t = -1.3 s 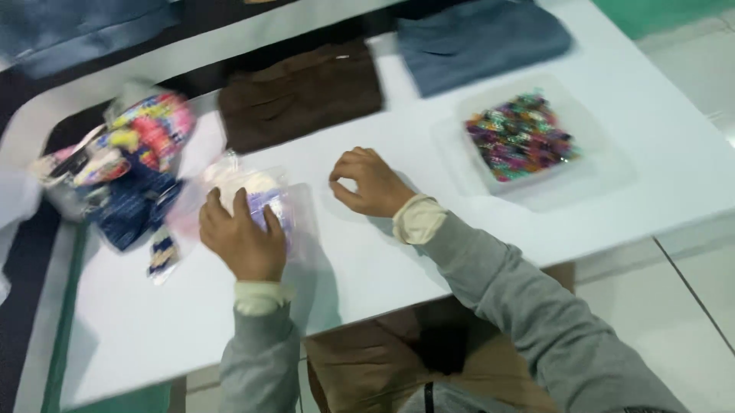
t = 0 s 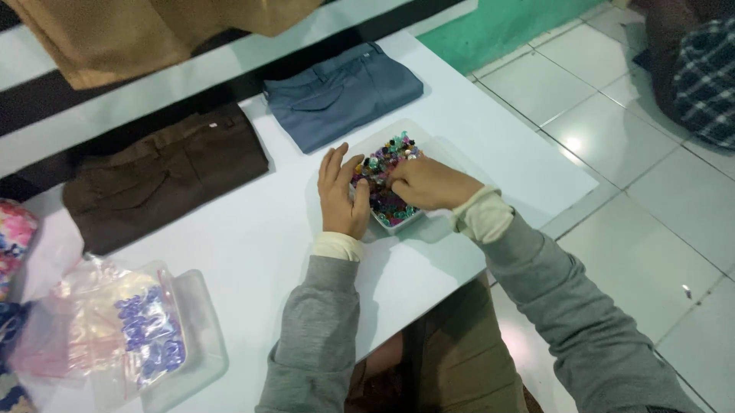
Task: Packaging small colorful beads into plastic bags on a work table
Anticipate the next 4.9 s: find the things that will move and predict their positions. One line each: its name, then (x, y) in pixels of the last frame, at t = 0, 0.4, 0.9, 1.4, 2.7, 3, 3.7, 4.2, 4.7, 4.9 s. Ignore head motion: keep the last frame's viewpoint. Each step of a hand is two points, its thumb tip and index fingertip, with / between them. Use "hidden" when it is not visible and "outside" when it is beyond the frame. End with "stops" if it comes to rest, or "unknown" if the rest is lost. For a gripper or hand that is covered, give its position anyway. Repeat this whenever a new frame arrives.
left hand: (362, 179)/(362, 156) (373, 189)/(379, 170) (364, 191)/(370, 169) (364, 191)/(372, 185) (366, 182)/(371, 184) (368, 172)/(370, 162) (389, 178)/(386, 163) (371, 162)/(375, 154) (363, 168)/(366, 163) (362, 169)/(365, 163)
right hand: (394, 186)/(397, 194) (431, 170)/(429, 175) (410, 158)/(388, 144) (397, 171)/(377, 165) (406, 180)/(388, 169) (408, 158)/(399, 147) (403, 162)/(393, 148) (405, 156)/(389, 147) (391, 178)/(383, 169) (383, 194)/(371, 186)

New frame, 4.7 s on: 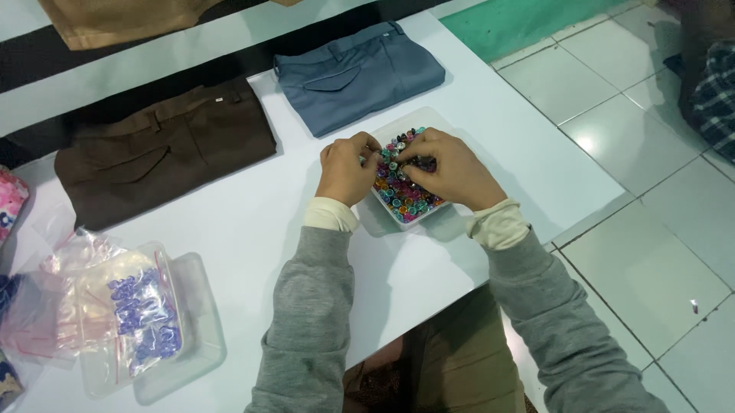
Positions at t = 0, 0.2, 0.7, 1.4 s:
left hand: (376, 157)/(379, 152) (375, 158)/(378, 152) (378, 159)/(384, 150) (357, 151)/(359, 141)
right hand: (407, 170)/(399, 159) (397, 186)/(384, 177) (402, 159)/(395, 155) (394, 164)/(389, 159)

